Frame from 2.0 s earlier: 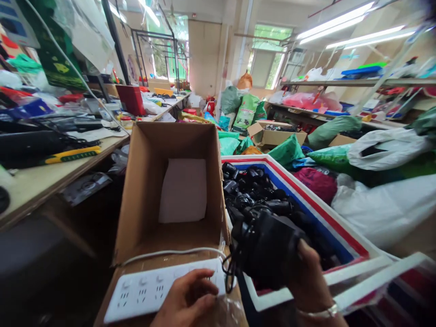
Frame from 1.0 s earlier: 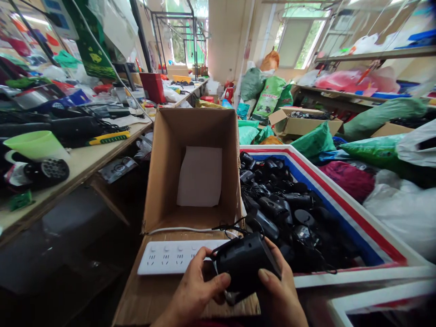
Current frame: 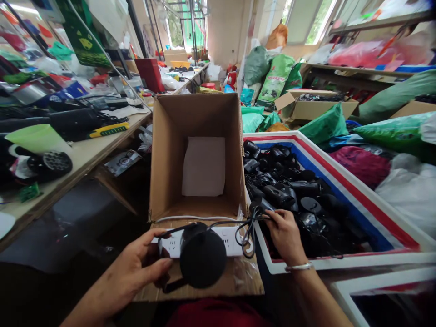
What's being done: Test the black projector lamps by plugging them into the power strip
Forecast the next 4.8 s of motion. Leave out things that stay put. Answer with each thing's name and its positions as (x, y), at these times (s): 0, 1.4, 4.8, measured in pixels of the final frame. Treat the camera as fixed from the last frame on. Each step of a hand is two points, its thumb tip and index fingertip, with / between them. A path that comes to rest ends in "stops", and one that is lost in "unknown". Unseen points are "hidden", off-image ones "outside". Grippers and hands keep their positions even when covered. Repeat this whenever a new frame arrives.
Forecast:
black projector lamp: (202, 255) (197, 215) hidden
left hand: (174, 256)/(174, 236) (181, 221)/(173, 215) unknown
right hand: (264, 218)/(261, 215) (226, 234)/(234, 241) unknown

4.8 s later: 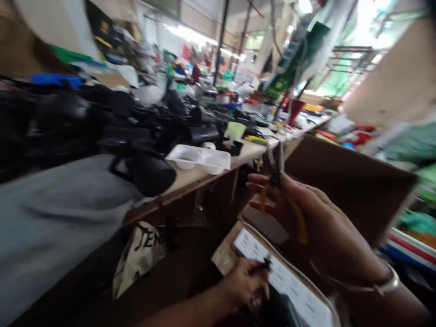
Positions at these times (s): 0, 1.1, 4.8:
yellow-handled pliers: (278, 193) outside hidden
right hand: (278, 184)/(255, 191) outside outside

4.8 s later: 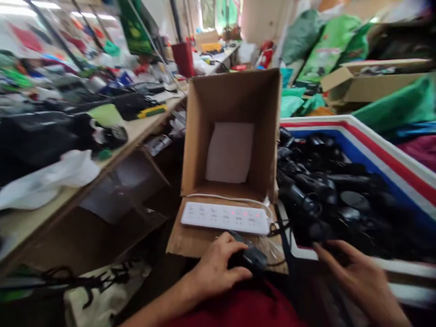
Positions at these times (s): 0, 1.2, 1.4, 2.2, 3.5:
black projector lamp: (247, 254) (255, 230) (243, 227) (248, 251) (230, 189)
left hand: (255, 281)/(255, 251) (248, 229)/(241, 206) (235, 219)/(230, 204) (240, 268)/(238, 250) (215, 195)/(207, 188)
right hand: (315, 257)/(319, 257) (288, 234)/(286, 247) (280, 231)/(274, 242) (278, 227)/(266, 230) (254, 221)/(255, 224)

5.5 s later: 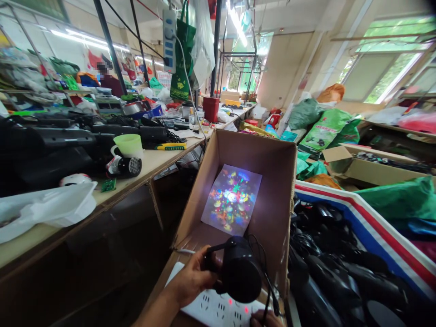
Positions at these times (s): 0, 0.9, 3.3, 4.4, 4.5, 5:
black projector lamp: (241, 268) outside hidden hidden hidden hidden
black projector lamp: (381, 316) (381, 316) outside outside outside outside
left hand: (219, 278)/(216, 253) outside outside/(263, 316) outside/(263, 290) outside/(257, 295) outside

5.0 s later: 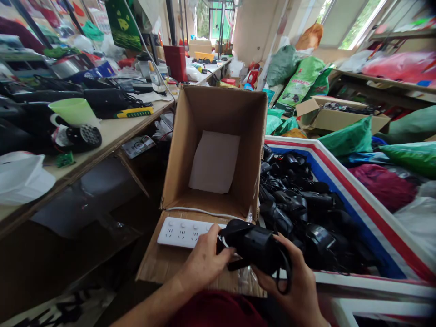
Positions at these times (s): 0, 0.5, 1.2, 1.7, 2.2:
black projector lamp: (252, 244) (236, 229) (246, 212) (220, 188) (211, 193)
left hand: (235, 247)/(230, 243) (214, 231)/(208, 224) (223, 224)/(213, 218) (201, 208)/(190, 202) (195, 208)/(185, 204)
right hand: (256, 264)/(273, 239) (303, 257)/(281, 228) unknown

